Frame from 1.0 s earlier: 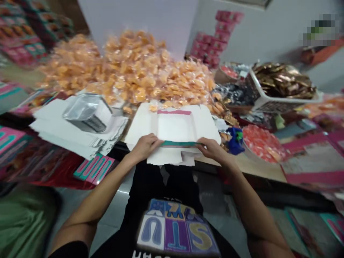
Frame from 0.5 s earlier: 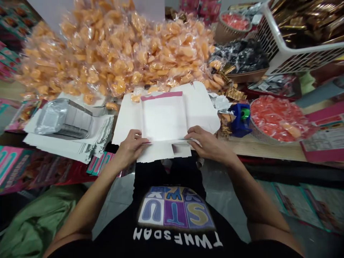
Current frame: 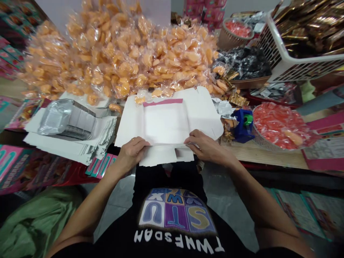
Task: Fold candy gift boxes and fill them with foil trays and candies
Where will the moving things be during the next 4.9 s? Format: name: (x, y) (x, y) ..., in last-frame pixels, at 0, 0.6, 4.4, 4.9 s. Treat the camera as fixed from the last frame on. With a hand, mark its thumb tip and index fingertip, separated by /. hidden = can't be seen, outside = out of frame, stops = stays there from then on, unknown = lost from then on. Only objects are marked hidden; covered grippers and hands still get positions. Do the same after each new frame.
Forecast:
white cardboard insert with pink and teal edges: (166, 123) (167, 122) outside outside
left hand: (146, 145)/(150, 147) (154, 144)/(153, 141) (119, 165)/(116, 156) (148, 137)/(137, 130)
right hand: (188, 144)/(185, 145) (186, 137)/(186, 139) unknown

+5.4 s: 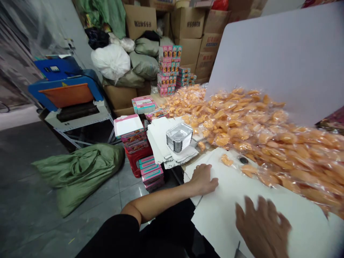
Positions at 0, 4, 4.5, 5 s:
teal candy gift box with white inside: (250, 201) (327, 240) (230, 189) (234, 189)
left hand: (219, 181)/(212, 171) (226, 171)/(223, 157) unknown

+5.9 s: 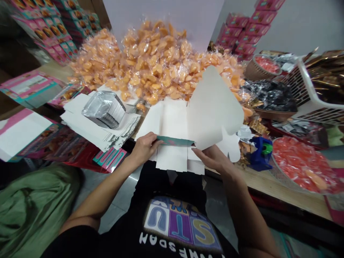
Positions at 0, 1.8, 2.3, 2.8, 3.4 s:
teal candy gift box with white inside: (191, 128) hidden (181, 128) (186, 132) (183, 124)
left hand: (162, 141)/(160, 144) (169, 125)/(167, 105) (160, 134)/(166, 125) (168, 141)/(173, 125) (173, 129)/(166, 112)

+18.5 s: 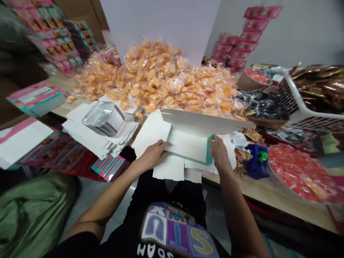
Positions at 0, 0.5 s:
teal candy gift box with white inside: (191, 138) (143, 60)
left hand: (166, 152)/(170, 148) (115, 101)/(118, 104)
right hand: (206, 139)/(207, 138) (214, 148)/(214, 144)

